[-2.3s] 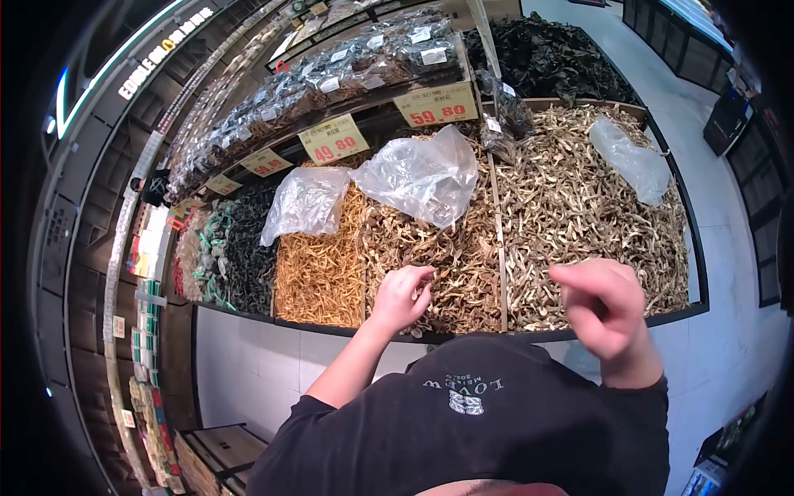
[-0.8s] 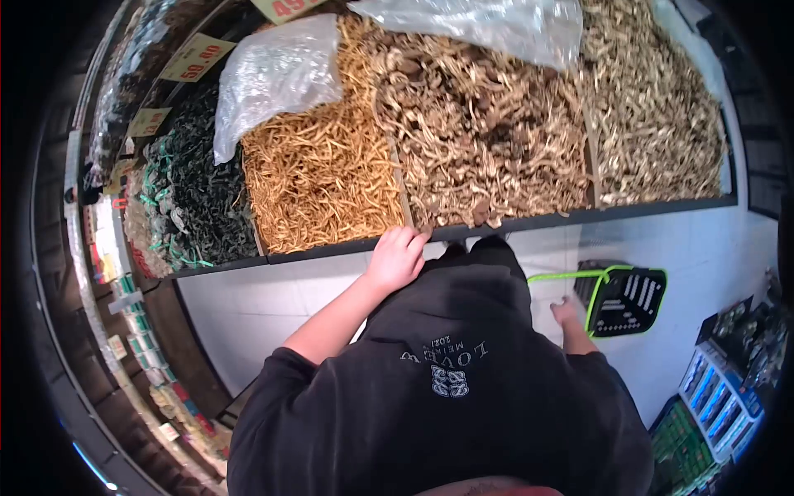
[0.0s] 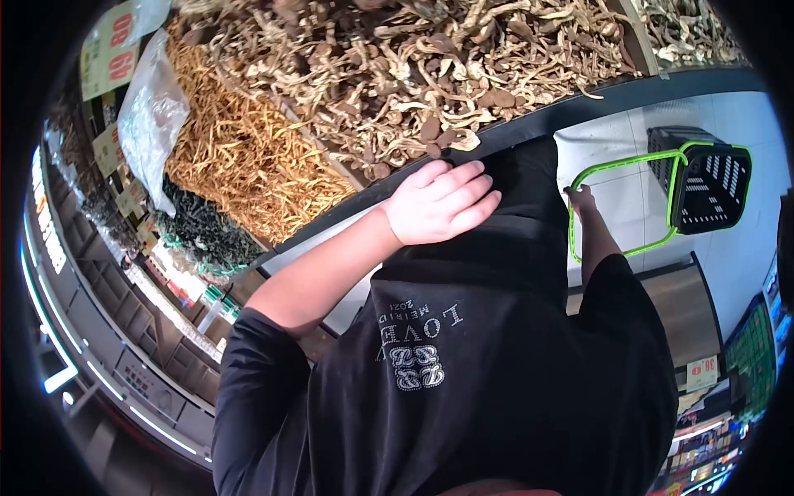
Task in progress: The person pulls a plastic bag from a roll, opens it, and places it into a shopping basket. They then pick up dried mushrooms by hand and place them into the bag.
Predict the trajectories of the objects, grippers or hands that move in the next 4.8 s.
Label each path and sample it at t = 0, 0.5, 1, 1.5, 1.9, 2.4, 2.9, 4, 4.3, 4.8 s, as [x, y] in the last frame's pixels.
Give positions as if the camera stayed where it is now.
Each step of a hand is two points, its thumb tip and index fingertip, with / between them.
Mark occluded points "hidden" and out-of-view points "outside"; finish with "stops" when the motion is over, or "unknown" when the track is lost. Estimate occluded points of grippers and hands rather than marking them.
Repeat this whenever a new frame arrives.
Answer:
black shopping basket with green handle: [707, 188] [707, 194] [712, 207] [736, 240] [742, 258] [727, 224] [733, 219] [553, 195] [524, 209] [588, 185]
left hand: [467, 201]/[493, 190] [465, 203]/[495, 188] [464, 216]/[496, 190] [475, 216]/[493, 184] [502, 218]/[511, 188] [450, 256]/[441, 233] [412, 282]/[401, 271] [413, 308]/[418, 303] [407, 306]/[411, 300] [405, 309]/[399, 298]
right hand: [564, 188]/[583, 185] [586, 206]/[586, 207] [694, 245]/[700, 242] [697, 246]/[690, 255] [698, 252]/[699, 249] [668, 218]/[669, 217] [654, 193]/[657, 194] [555, 225]/[558, 230] [514, 234]/[519, 241] [538, 182]/[538, 189]

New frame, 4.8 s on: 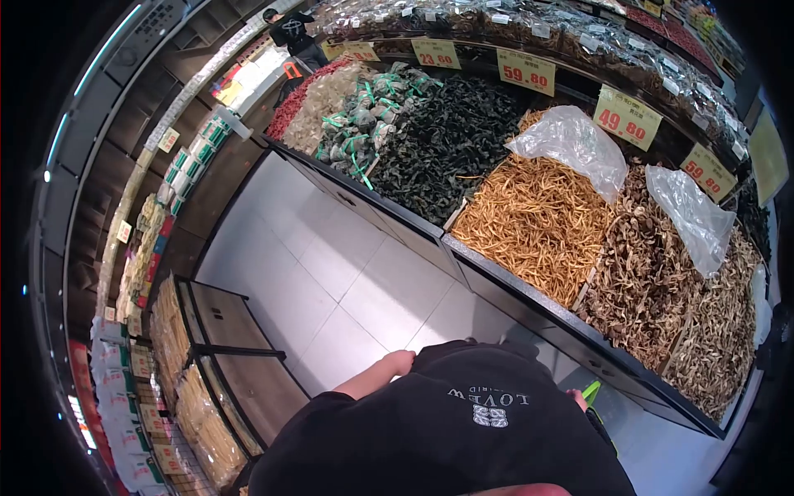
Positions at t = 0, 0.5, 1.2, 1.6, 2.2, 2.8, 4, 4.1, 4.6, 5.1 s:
black shopping basket with green handle: [592, 407] [583, 394] [516, 369] [504, 335] [520, 373] [541, 395] [597, 376] stops
left hand: [413, 370]/[413, 360] [403, 363]/[404, 353] [358, 341]/[364, 345] [355, 335]/[359, 338] [335, 271]/[337, 269] [421, 250]/[436, 254] [469, 270]/[472, 270] stops
right hand: [576, 388]/[571, 392] [569, 387]/[566, 393] [515, 338]/[510, 347] [507, 332]/[501, 340] [461, 324]/[459, 333] [452, 364]/[456, 369] [592, 346]/[588, 339] [605, 348]/[600, 345] [607, 343]/[594, 346] [607, 344]/[593, 346]

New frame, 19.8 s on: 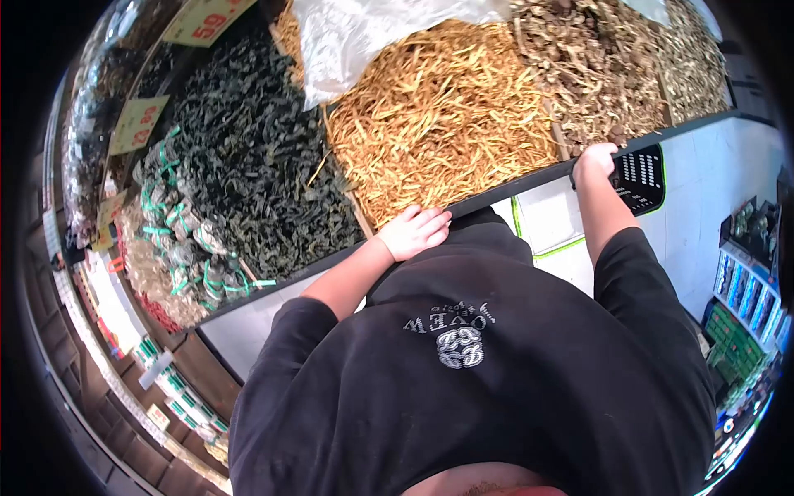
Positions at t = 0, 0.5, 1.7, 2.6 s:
black shopping basket with green handle: [638, 179] [638, 179] [646, 186] [676, 179]
left hand: [434, 240]/[444, 230] [437, 237]/[448, 226] [450, 234]/[469, 225] [479, 262]/[485, 247]
right hand: [616, 148]/[596, 160] [512, 237]/[526, 234] [570, 235]/[572, 234] [616, 240]/[616, 239]

